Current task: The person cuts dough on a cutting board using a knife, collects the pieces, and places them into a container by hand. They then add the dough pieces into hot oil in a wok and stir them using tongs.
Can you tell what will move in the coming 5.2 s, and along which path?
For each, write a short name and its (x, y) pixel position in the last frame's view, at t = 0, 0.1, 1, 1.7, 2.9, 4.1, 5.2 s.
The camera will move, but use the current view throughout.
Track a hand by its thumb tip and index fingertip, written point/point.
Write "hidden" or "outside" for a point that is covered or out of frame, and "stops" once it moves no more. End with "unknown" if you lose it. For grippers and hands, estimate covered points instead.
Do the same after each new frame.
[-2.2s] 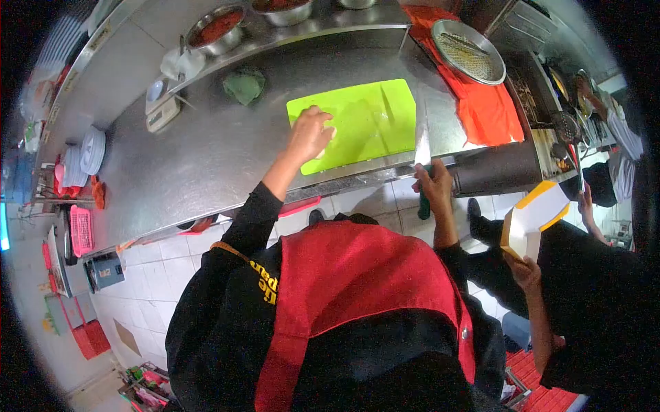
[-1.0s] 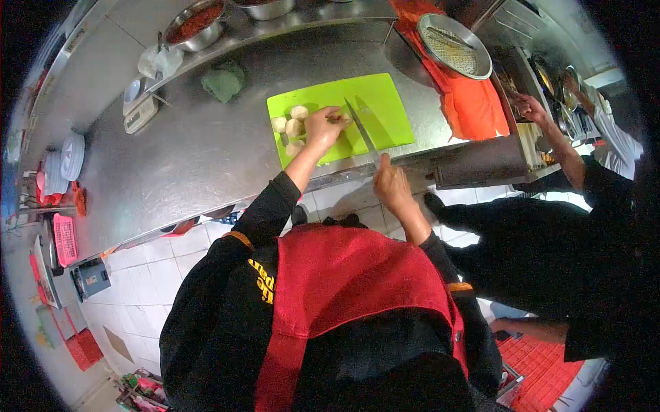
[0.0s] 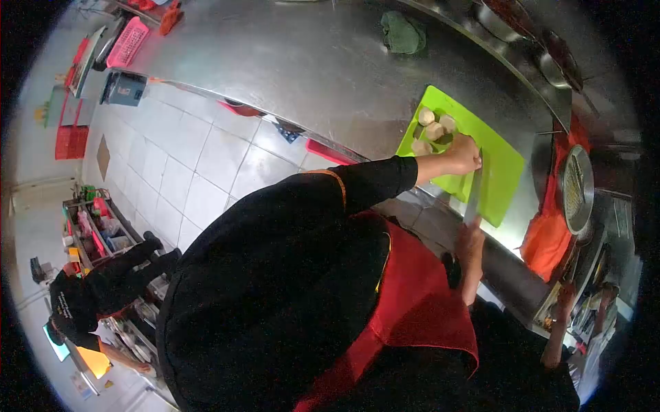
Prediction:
green-handled knife: (472, 202) (473, 202) (477, 200) (476, 183) (476, 192) (479, 181) (473, 173)
pale dough pieces: (445, 130) (447, 130) (475, 165) (477, 162) (473, 161) (470, 140) (480, 157)
left hand: (478, 166)/(474, 163) (478, 163)/(474, 160) (480, 178)/(478, 173) (482, 172)/(478, 164) (475, 163)/(473, 159) (475, 145)/(475, 135) (480, 157)/(476, 153)
right hand: (464, 226)/(473, 217) (464, 222)/(473, 213) (467, 226)/(477, 217) (471, 201)/(479, 193) (468, 221)/(475, 213) (467, 201)/(478, 194) (465, 193)/(473, 187)

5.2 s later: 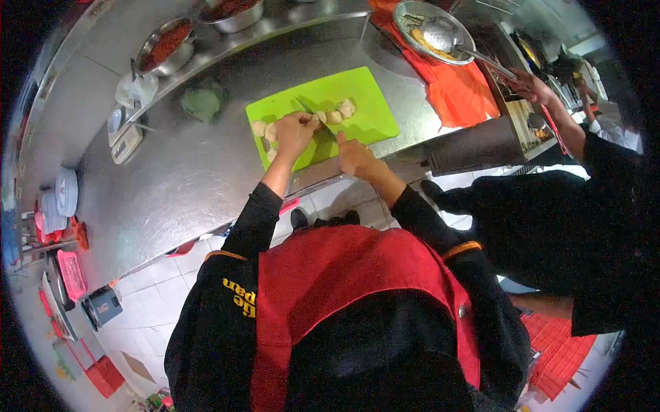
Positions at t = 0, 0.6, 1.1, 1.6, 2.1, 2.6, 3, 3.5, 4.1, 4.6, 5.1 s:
green-handled knife: (331, 132) (337, 131) (332, 135) (327, 151) (335, 133) (321, 140) (330, 140) (325, 133) (340, 139) (328, 144) (325, 140)
pale dough pieces: (318, 118) (314, 122) (309, 123) (338, 109) (332, 118) (334, 114) (333, 118) (307, 127) (295, 151) (310, 135) (314, 131)
left hand: (316, 119)/(313, 119) (317, 123)/(314, 119) (313, 124)/(311, 122) (336, 115)/(327, 104) (318, 120)/(313, 121) (312, 129)/(310, 131) (309, 127)/(308, 128) (307, 129)/(301, 125) (298, 157)/(291, 143) (310, 139)/(308, 133) (313, 136)/(307, 134)
right hand: (343, 150)/(344, 139) (348, 154)/(352, 142) (345, 153)/(345, 139) (340, 170)/(335, 153) (342, 151)/(345, 140) (342, 159)/(341, 147) (344, 158)/(338, 135) (336, 151)/(337, 140) (348, 154)/(349, 138) (344, 165)/(342, 147) (340, 160)/(340, 143)

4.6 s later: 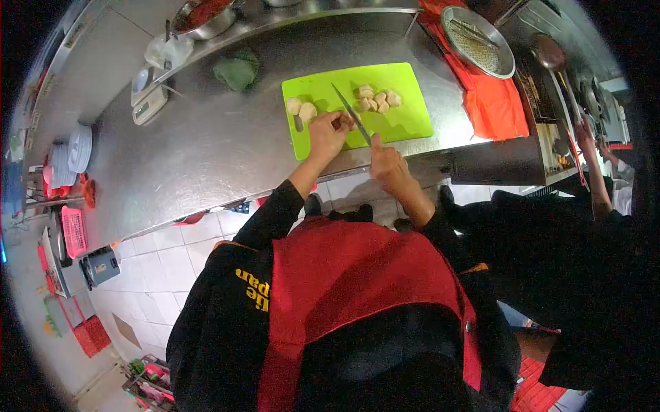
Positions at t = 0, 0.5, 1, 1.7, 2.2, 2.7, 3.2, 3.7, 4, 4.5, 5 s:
green-handled knife: (364, 133) (361, 129) (368, 130) (359, 126) (357, 119) (353, 148) (365, 125) (356, 131) (359, 126) (364, 128) (354, 132)
pale dough pieces: (348, 121) (351, 118) (351, 117) (352, 116) (349, 113) (371, 99) (360, 105) (356, 106) (340, 121) (332, 124) (334, 120)
left hand: (346, 125)/(346, 119) (350, 122)/(344, 119) (352, 124)/(348, 112) (344, 123)/(343, 120) (348, 118)/(345, 116) (365, 112)/(364, 109) (346, 125)/(346, 118) (342, 124)/(339, 122) (332, 119)/(329, 109) (336, 124)/(332, 115) (338, 124)/(329, 119)
right hand: (377, 156)/(378, 138) (373, 151)/(375, 135) (372, 145)/(375, 137) (377, 146)/(377, 136) (369, 140)/(370, 131) (368, 163)/(367, 148) (378, 146)/(379, 135) (371, 151)/(371, 136) (369, 142)/(369, 133) (377, 148)/(377, 139) (368, 157)/(370, 145)

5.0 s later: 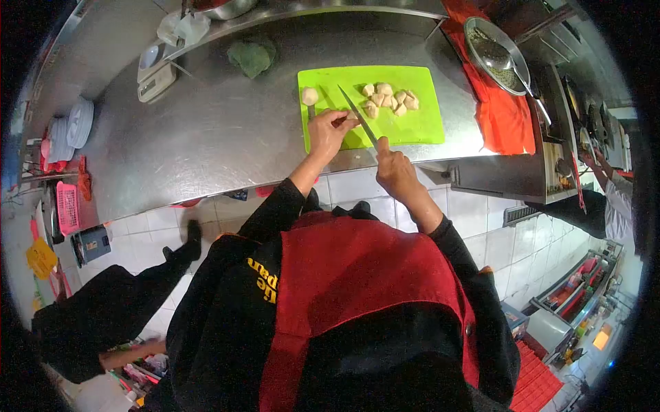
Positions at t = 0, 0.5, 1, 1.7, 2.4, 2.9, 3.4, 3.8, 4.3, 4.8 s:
green-handled knife: (369, 132) (365, 131) (376, 121) (363, 120) (364, 143) (364, 127) (363, 115) (369, 127) (352, 125) (347, 123)
pale dough pieces: (351, 117) (354, 115) (368, 112) (360, 116) (369, 99) (355, 114) (385, 99) (325, 105) (334, 115) (334, 115)
left hand: (355, 122)/(346, 116) (356, 121)/(348, 114) (363, 126)/(364, 114) (358, 121)/(351, 116) (361, 100)/(358, 91) (352, 122)/(348, 118) (337, 110)/(333, 99) (331, 108)/(322, 100) (340, 120)/(332, 114) (337, 117)/(330, 112)
right hand: (380, 158)/(385, 146) (377, 152)/(378, 139) (384, 141)/(385, 132) (376, 145)/(376, 135) (375, 161)/(376, 149) (376, 152)/(379, 132) (373, 137)/(375, 126) (379, 150)/(381, 138) (367, 149)/(367, 138) (362, 145)/(362, 137)

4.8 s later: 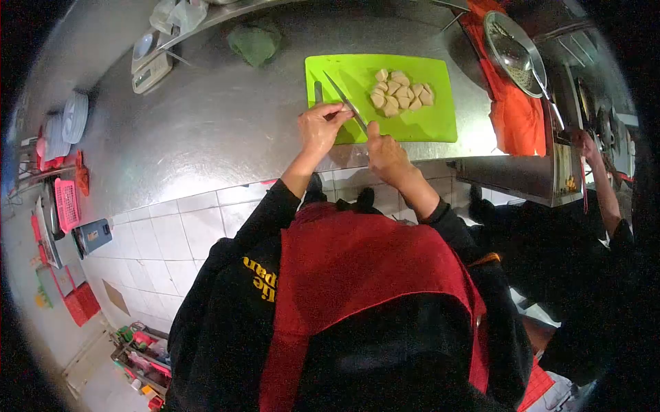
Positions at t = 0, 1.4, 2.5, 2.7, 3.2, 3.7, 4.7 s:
green-handled knife: (359, 119) (366, 115) (370, 116) (363, 123) (357, 112) (449, 80) (443, 88)
pale dough pieces: (345, 109) (358, 109) (352, 112) (348, 112) (351, 111) (401, 93) (397, 85)
left hand: (349, 113)/(341, 107) (359, 113)/(354, 108) (355, 115)/(352, 109) (348, 113)/(342, 109) (348, 113)/(343, 111) (385, 120)/(375, 75) (395, 100)/(397, 71)
right hand: (375, 144)/(375, 134) (375, 139)/(378, 129) (381, 141)/(382, 125) (380, 147)/(380, 134) (370, 135)/(371, 126) (447, 99)/(454, 87) (385, 108)/(403, 73)

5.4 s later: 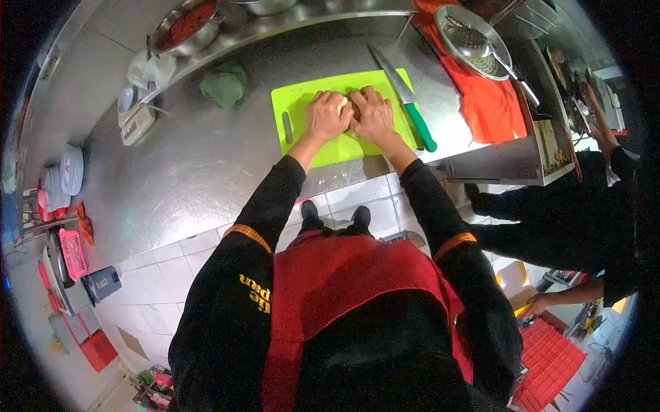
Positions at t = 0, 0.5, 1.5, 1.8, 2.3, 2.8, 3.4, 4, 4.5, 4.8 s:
pale dough pieces: (348, 107) (320, 96) (292, 101) (295, 102) (273, 107) (276, 120) (303, 116) (319, 115) (312, 113) (317, 106)
left hand: (349, 106)/(341, 105) (308, 75)/(312, 84) (284, 88)/(300, 82) (278, 89)/(292, 85) (255, 95)/(268, 90) (260, 105)/(274, 101) (286, 100)/(301, 97) (310, 97)/(321, 95) (305, 97)/(316, 91) (301, 96)/(314, 87)
right hand: (351, 114)/(354, 99) (356, 97)/(356, 88) (283, 104)/(284, 87) (346, 92)/(358, 75) (316, 132)/(318, 120) (323, 131)/(321, 124) (347, 76)/(340, 77) (328, 101)/(323, 96) (317, 93)/(314, 83) (356, 73)/(343, 68)

